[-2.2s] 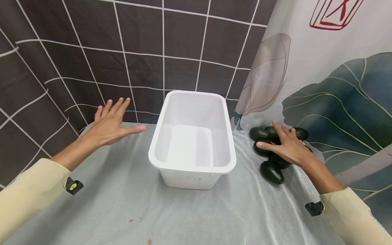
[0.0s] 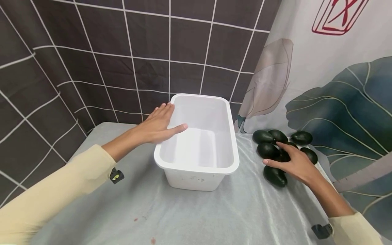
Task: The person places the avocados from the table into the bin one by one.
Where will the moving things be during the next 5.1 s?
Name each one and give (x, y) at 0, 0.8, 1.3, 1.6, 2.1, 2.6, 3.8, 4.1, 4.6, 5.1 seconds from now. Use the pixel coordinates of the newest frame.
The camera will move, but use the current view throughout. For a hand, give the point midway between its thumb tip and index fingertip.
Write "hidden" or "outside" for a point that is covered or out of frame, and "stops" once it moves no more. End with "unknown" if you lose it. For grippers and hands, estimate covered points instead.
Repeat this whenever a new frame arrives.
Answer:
dark green avocado: (275, 176) (275, 176) (275, 176) (275, 176) (275, 175) (278, 173) (273, 163) (271, 159) (268, 153) (267, 147)
right hand: (276, 151) (276, 156) (281, 161) (281, 165) (279, 170) (279, 173) (275, 163) (273, 159) (271, 153) (269, 146)

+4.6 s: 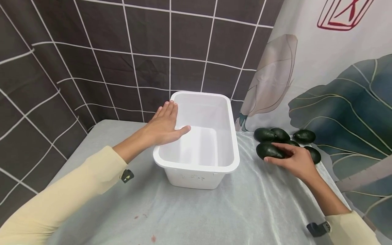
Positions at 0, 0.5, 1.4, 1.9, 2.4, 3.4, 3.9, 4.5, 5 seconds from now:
dark green avocado: (270, 152) (269, 146) (265, 131) (262, 124) (255, 117) (247, 106) (242, 102) (237, 98) (232, 98)
right hand: (272, 152) (271, 145) (268, 129) (264, 123) (257, 116) (249, 105) (245, 101) (239, 98) (233, 97)

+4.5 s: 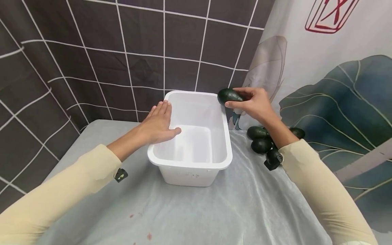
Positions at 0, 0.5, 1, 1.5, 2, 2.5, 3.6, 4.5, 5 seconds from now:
dark green avocado: (230, 97) (224, 97) (219, 96) (213, 95) (211, 94) (209, 95) (179, 131) stops
right hand: (232, 97) (227, 97) (221, 94) (215, 93) (213, 93) (212, 94) (216, 93) (224, 97) (230, 102)

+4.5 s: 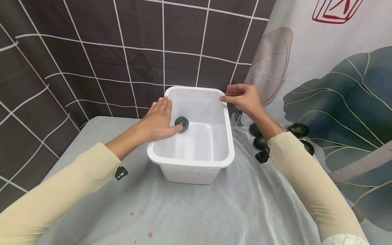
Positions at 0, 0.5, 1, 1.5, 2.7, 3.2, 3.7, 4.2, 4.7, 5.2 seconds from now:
right hand: (226, 93) (232, 97) (237, 103) (240, 107) (250, 115) (254, 118) (257, 121) (262, 123) (266, 125) (270, 126)

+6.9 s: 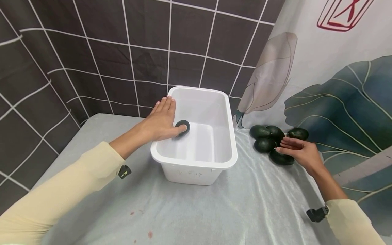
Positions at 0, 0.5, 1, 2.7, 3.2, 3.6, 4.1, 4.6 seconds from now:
dark green avocado: (282, 157) (282, 157) (283, 158) (284, 152) (283, 145) (280, 142) (275, 137) (271, 134)
right hand: (284, 144) (283, 149) (285, 154) (291, 151) (289, 145) (286, 141) (281, 137) (275, 132)

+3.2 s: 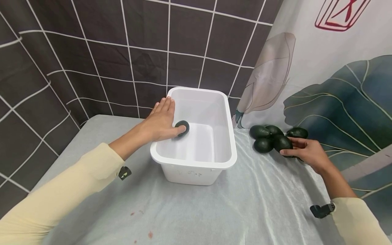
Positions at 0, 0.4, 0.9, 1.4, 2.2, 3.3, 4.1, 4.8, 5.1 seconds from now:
dark green avocado: (282, 145) (279, 142) (274, 137) (270, 133) (266, 128) (261, 120) (254, 114) (250, 113) (247, 111)
right hand: (289, 145) (285, 141) (280, 137) (274, 132) (269, 127) (265, 120) (258, 114) (253, 113) (251, 111)

